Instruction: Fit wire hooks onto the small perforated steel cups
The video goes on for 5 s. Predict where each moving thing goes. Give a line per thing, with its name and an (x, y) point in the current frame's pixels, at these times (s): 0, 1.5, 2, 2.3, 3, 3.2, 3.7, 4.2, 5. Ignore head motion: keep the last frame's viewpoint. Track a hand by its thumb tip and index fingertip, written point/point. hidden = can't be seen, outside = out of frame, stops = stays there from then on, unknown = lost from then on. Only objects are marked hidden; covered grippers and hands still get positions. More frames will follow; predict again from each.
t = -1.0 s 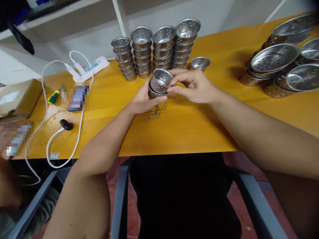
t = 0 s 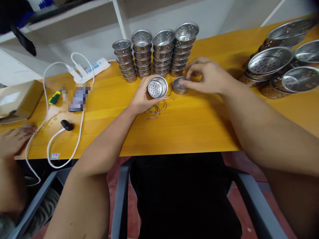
small perforated steel cup: (157, 88) (155, 85) (154, 84) (151, 82) (151, 83) (151, 84) (152, 86) (153, 87) (156, 90)
small perforated steel cup: (180, 85) hidden (201, 83) stops
curved wire hook: hidden hidden hidden (165, 93) (172, 76) (172, 76) (173, 78) (171, 81) (171, 81)
left hand: (163, 100)/(158, 77) (160, 96)/(154, 79) (159, 96)/(152, 77) (158, 93)/(148, 72) (159, 93)/(149, 73) (159, 94)/(150, 74) (162, 94)/(150, 74) (163, 98)/(153, 78) (165, 102)/(158, 82)
right hand: (180, 87)/(186, 83) (164, 99)/(164, 94) (162, 103)/(162, 105) (164, 96)/(164, 97) (167, 80)/(173, 78) (167, 81)/(175, 77) (167, 80)/(176, 78) (166, 86)/(175, 86) (167, 86)/(176, 86)

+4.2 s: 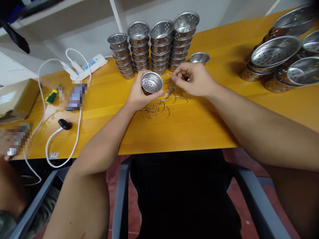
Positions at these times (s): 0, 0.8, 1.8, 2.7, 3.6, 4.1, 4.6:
curved wire hook: (169, 76) (170, 76) (171, 73) (173, 76) (170, 73) (163, 79) (163, 78)
left hand: (162, 95)/(151, 74) (163, 98)/(156, 78) (164, 100)/(155, 77) (159, 97)/(150, 72) (162, 96)/(152, 74) (162, 103)/(154, 77) (164, 103)/(155, 78)
right hand: (164, 81)/(174, 81) (165, 81)/(175, 81) (168, 80)/(175, 79) (167, 78)/(175, 76) (167, 78)/(173, 74) (157, 81)/(162, 81) (156, 82)/(161, 79)

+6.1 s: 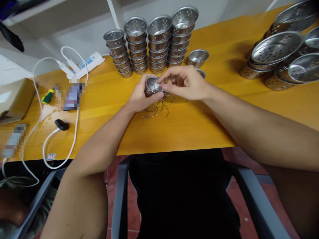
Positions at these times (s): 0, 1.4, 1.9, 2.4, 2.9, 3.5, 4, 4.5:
right hand: (157, 93)/(159, 87) (154, 93)/(162, 87) (153, 94)/(161, 88) (155, 94)/(162, 88) (156, 97)/(161, 87) (160, 89)/(159, 80) (158, 94)/(156, 92) (160, 94)/(155, 91)

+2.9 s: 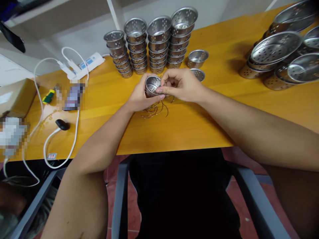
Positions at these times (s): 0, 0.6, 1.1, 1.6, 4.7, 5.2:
small perforated steel cup: (153, 86) (153, 85) (153, 87) (152, 85) outside outside
small perforated steel cup: (198, 75) (198, 75) (198, 75) (198, 75) (191, 78) (146, 78)
left hand: (163, 101)/(157, 79) (162, 98)/(154, 75) (162, 101)/(156, 79) (161, 101)/(155, 77) (159, 94)/(155, 73) (156, 93)/(147, 67)
right hand: (155, 97)/(161, 87) (159, 89)/(158, 80) (158, 94)/(156, 92) (160, 94)/(154, 91) (195, 89)/(190, 86) (158, 88)/(152, 87)

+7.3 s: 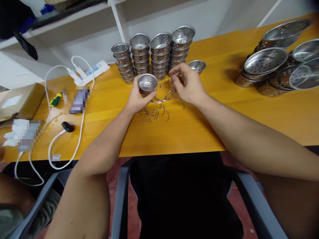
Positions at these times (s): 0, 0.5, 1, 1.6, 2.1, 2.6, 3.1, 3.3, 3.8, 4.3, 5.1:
small perforated steel cup: (147, 84) (147, 84) (148, 85) (149, 88) (149, 87) (150, 85) (153, 90) (155, 91) (156, 92) (152, 91) (152, 90)
curved wire hook: (169, 79) (171, 75) (166, 77) (165, 77) (164, 76) (164, 75) (159, 83) (159, 83) (159, 86) (157, 89) (156, 87)
left hand: (154, 95)/(145, 75) (154, 95)/(146, 74) (154, 96)/(146, 75) (157, 101)/(148, 78) (156, 101)/(148, 78) (155, 99)/(148, 75) (162, 104)/(154, 80) (163, 106)/(155, 80) (165, 105)/(156, 82) (160, 105)/(156, 85) (160, 102)/(153, 82)
right hand: (168, 74)/(163, 71) (170, 68)/(165, 68) (165, 73)/(162, 75) (166, 77)/(165, 78) (167, 76)/(165, 77) (166, 75)/(167, 77) (154, 85)/(161, 85) (154, 84)/(161, 85) (153, 85)/(158, 86) (157, 97)/(161, 92) (153, 97)/(156, 85)

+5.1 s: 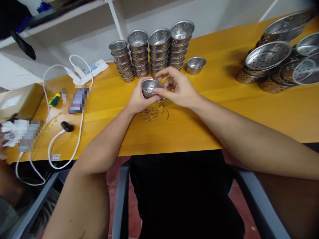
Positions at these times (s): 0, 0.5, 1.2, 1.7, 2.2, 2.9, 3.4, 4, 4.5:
small perforated steel cup: (151, 88) (148, 86) (152, 87) (205, 64) hidden hidden (219, 74) stops
small perforated steel cup: (195, 65) (195, 65) (195, 65) (195, 65) (195, 65) (197, 61) (149, 86) (144, 82) (143, 82)
left hand: (160, 101)/(152, 81) (155, 96)/(148, 77) (158, 101)/(150, 75) (158, 99)/(152, 75) (158, 98)/(155, 80) (153, 93)/(152, 78) (159, 100)/(149, 72) (153, 91)/(140, 69) (154, 92)/(140, 70)
right hand: (152, 95)/(155, 83) (152, 96)/(151, 88) (151, 99)/(148, 87) (194, 82)/(200, 56) unknown

